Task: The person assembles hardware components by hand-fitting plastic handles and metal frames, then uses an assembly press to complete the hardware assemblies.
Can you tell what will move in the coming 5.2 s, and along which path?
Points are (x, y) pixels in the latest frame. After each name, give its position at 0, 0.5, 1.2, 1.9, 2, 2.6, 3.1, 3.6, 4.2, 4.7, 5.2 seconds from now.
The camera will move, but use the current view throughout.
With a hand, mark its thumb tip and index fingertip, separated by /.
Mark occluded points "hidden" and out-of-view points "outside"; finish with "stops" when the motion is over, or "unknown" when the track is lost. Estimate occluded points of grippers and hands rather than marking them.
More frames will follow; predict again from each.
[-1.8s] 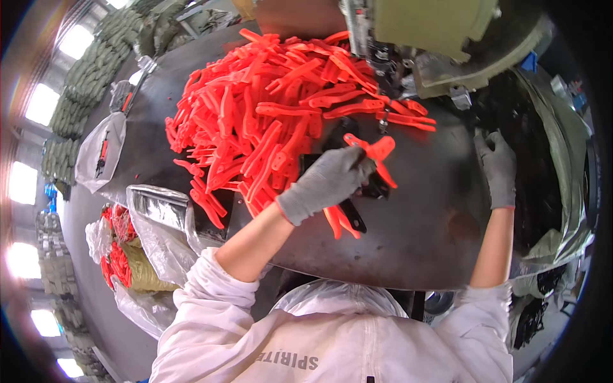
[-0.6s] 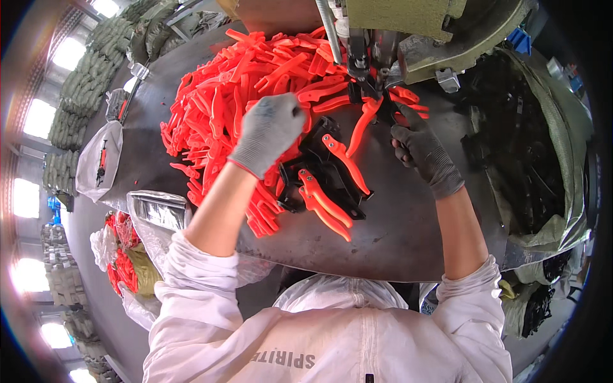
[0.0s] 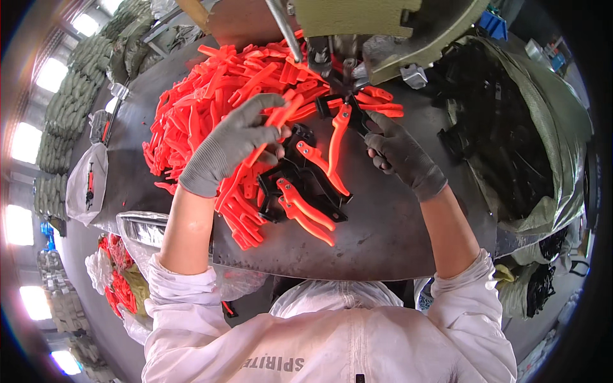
red plastic handle: (338, 136) (307, 191) stops
black metal frame: (360, 120) (347, 154) (325, 209) stops
red plastic handle: (273, 124) (337, 136) (324, 124) (327, 123) (331, 132) (325, 151) stops
black metal frame: hidden hidden (364, 105) (355, 108) (353, 115) (350, 146) (347, 170) stops
red plastic handle: hidden hidden hidden (231, 99) (244, 103) (350, 109) (327, 113) (333, 128) (333, 137) (347, 142) (343, 140)
black metal frame: hidden hidden hidden hidden hidden hidden (401, 94) (354, 111) (356, 114) (361, 118) (362, 120)
bunch of red and black assemblies: (305, 187) (305, 187) (305, 187) (305, 187) (305, 187) (305, 187) (305, 187) (305, 187) (305, 187) (305, 187) (288, 184)
left hand: (279, 133)/(285, 109) (338, 130)/(337, 133) (337, 108)/(339, 121) (243, 113)/(241, 109) (249, 113)/(249, 96) (347, 121)/(345, 120) (335, 112)/(337, 120) (322, 119)/(322, 119) (276, 232)/(286, 231) (287, 231)/(296, 228) (279, 208)/(286, 201)
right hand: (369, 140)/(365, 118) (425, 120)/(417, 110) (370, 122)/(367, 105) (363, 119)/(361, 98) (364, 127)/(361, 109) (368, 138)/(358, 123) (391, 96)/(395, 82) (358, 127)/(356, 111) (361, 129)/(355, 113) (367, 130)/(363, 119) (365, 128)/(358, 110)

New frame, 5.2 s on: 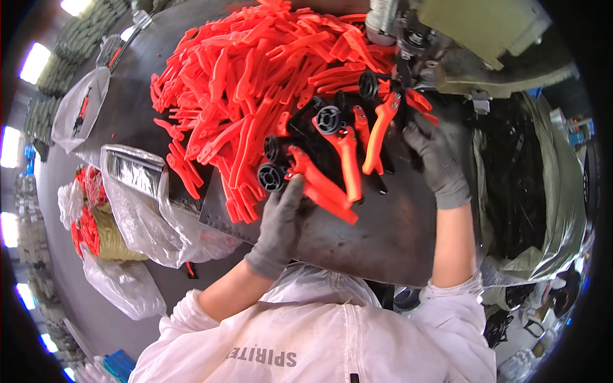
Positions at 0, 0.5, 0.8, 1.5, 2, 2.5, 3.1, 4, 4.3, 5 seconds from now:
bunch of red and black assemblies: (326, 158) (297, 134) (141, 224) hidden hidden hidden hidden hidden hidden hidden
red plastic handle: hidden hidden hidden (194, 152) (287, 113) (367, 107) (371, 113) (371, 125) (374, 142) (327, 210)
black metal frame: hidden hidden hidden hidden hidden (511, 158) (418, 107) (404, 114) (411, 130) (302, 190)
red plastic handle: hidden hidden hidden hidden hidden hidden hidden hidden (423, 113) (385, 111)
black metal frame: hidden hidden hidden hidden hidden (480, 156) (450, 142) (450, 142) (450, 142) (410, 111)
left hand: (297, 180)/(304, 175) (357, 194)/(323, 141) (244, 252)/(217, 225) (203, 175)/(188, 167) (282, 128)/(272, 114) (370, 102)/(372, 110) (383, 105)/(379, 113) (311, 81)/(306, 73) (406, 125)/(393, 128) (386, 101)/(383, 111)
right hand: (406, 129)/(402, 110) (359, 176)/(356, 148) (221, 237)/(217, 204) (283, 231)/(274, 212) (513, 159)/(528, 161) (513, 155)/(522, 153) (406, 124)/(406, 102) (399, 135)/(394, 117) (400, 133)/(395, 119) (416, 130)/(409, 116)

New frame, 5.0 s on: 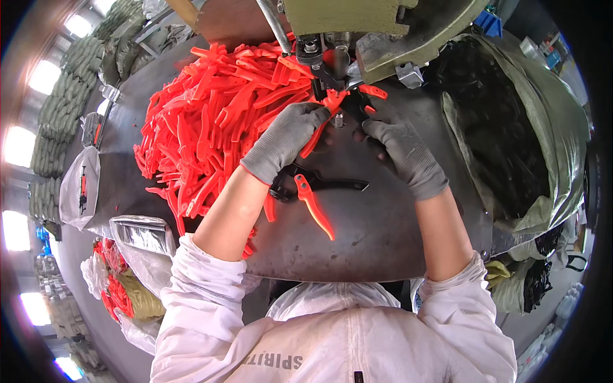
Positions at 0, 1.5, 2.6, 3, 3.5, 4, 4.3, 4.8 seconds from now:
red plastic handle: (321, 123) (301, 223) stops
black metal frame: (358, 107) (317, 210) stops
red plastic handle: hidden (319, 157) (323, 129) (321, 129) (313, 163) (310, 205) stops
black metal frame: hidden hidden (356, 117) (352, 114) (368, 130) (332, 192) stops
red plastic handle: hidden hidden hidden (279, 104) (350, 113) (327, 112) (320, 121) (324, 121)
black metal frame: hidden hidden hidden hidden hidden (487, 131) (379, 106) (352, 108)
left hand: (329, 109)/(333, 118) (325, 146)/(329, 154) (280, 122)/(271, 118) (274, 130)/(277, 110) (345, 132)/(337, 137) (320, 115)/(324, 124) (323, 105)/(326, 115) (327, 115)/(329, 118)
right hand: (366, 125)/(359, 113) (443, 83)/(440, 82) (362, 134)/(358, 115) (365, 132)/(359, 110) (356, 145)/(347, 122) (493, 113)/(487, 109) (386, 124)/(376, 117) (360, 127)/(354, 106)

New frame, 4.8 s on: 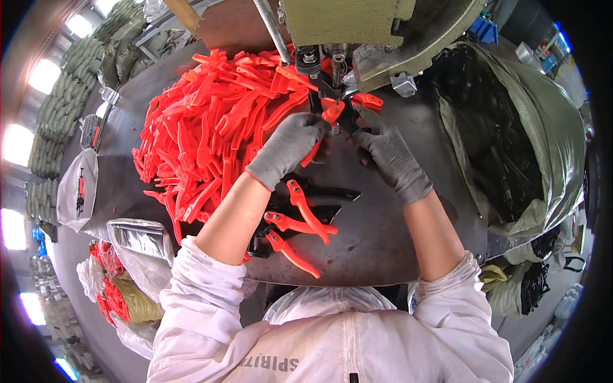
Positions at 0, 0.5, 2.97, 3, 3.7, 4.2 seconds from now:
red plastic handle: (324, 129) (324, 135) (278, 210) stops
black metal frame: (351, 117) (353, 121) (293, 192) stops
red plastic handle: hidden hidden (322, 127) (320, 128) (321, 134) (322, 167)
black metal frame: hidden hidden (356, 116) (354, 117) (350, 121) (358, 140)
red plastic handle: hidden hidden (308, 107) (307, 108) (265, 117) (328, 126)
left hand: (326, 123)/(328, 126) (267, 116)/(259, 105) (322, 122)/(323, 123) (322, 122)/(323, 123) (261, 135)/(250, 123) (326, 149)/(315, 122)
right hand: (358, 135)/(353, 115) (359, 143)/(355, 123) (367, 136)/(361, 114) (364, 137)/(359, 114) (364, 141)/(356, 117) (358, 151)/(354, 125)

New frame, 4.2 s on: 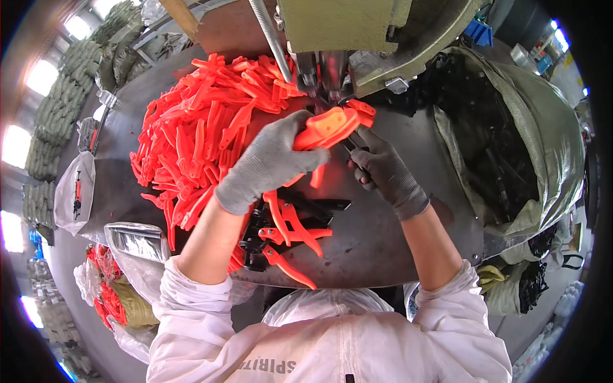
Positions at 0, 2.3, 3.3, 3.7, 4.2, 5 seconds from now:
red plastic handle: (319, 172) (310, 223) stops
black metal frame: (354, 146) (321, 214) stops
red plastic handle: (326, 132) hidden (287, 194) stops
red plastic handle: hidden (346, 147) (315, 132) (319, 137) (321, 143) (321, 149)
black metal frame: hidden hidden (349, 118) (348, 120) (342, 123) (341, 128)
red plastic handle: hidden (329, 138) (307, 113) (283, 99) (236, 117) (291, 121)
left hand: (323, 154)/(312, 128) (341, 161)/(336, 152) (323, 128)/(318, 129) (278, 116)/(270, 116) (240, 129)/(229, 117) (280, 135)/(280, 126)
right hand: (354, 156)/(350, 130) (372, 131)/(365, 118) (358, 139)/(353, 109) (350, 140)/(348, 112) (347, 142)/(349, 116) (349, 149)/(345, 125)

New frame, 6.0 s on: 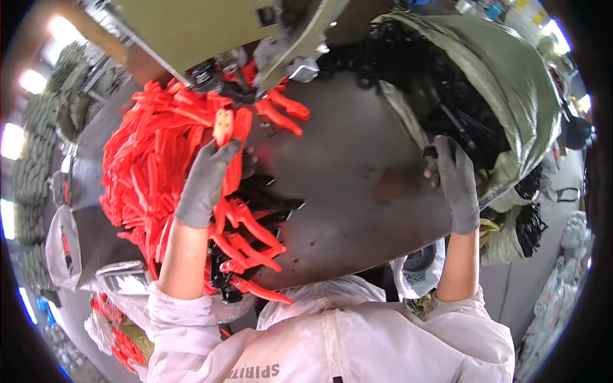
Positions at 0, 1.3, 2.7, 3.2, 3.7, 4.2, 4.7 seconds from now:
red plastic handle: (238, 144) (243, 143) (253, 192) stops
black metal frame: (433, 155) (269, 119) (269, 171) stops
red plastic handle: (223, 127) (191, 136) (241, 133) (246, 132) (253, 143) (259, 146) (240, 210)
black metal frame: hidden hidden (366, 72) (276, 110) (275, 120) (274, 122) (200, 157)
red plastic handle: hidden hidden (222, 126) (232, 115) (199, 104) (166, 119) (256, 125)
left hand: (238, 140)/(245, 140) (195, 144)/(188, 139) (241, 139)/(240, 136) (250, 125)/(250, 122) (206, 111)/(195, 111) (174, 138)/(174, 125) (265, 150)/(265, 150)
right hand: (433, 148)/(429, 147) (287, 134)/(286, 112) (397, 77)/(383, 58) (287, 127)/(281, 101) (282, 133)/(280, 113) (286, 140)/(287, 115) (302, 117)/(294, 108)

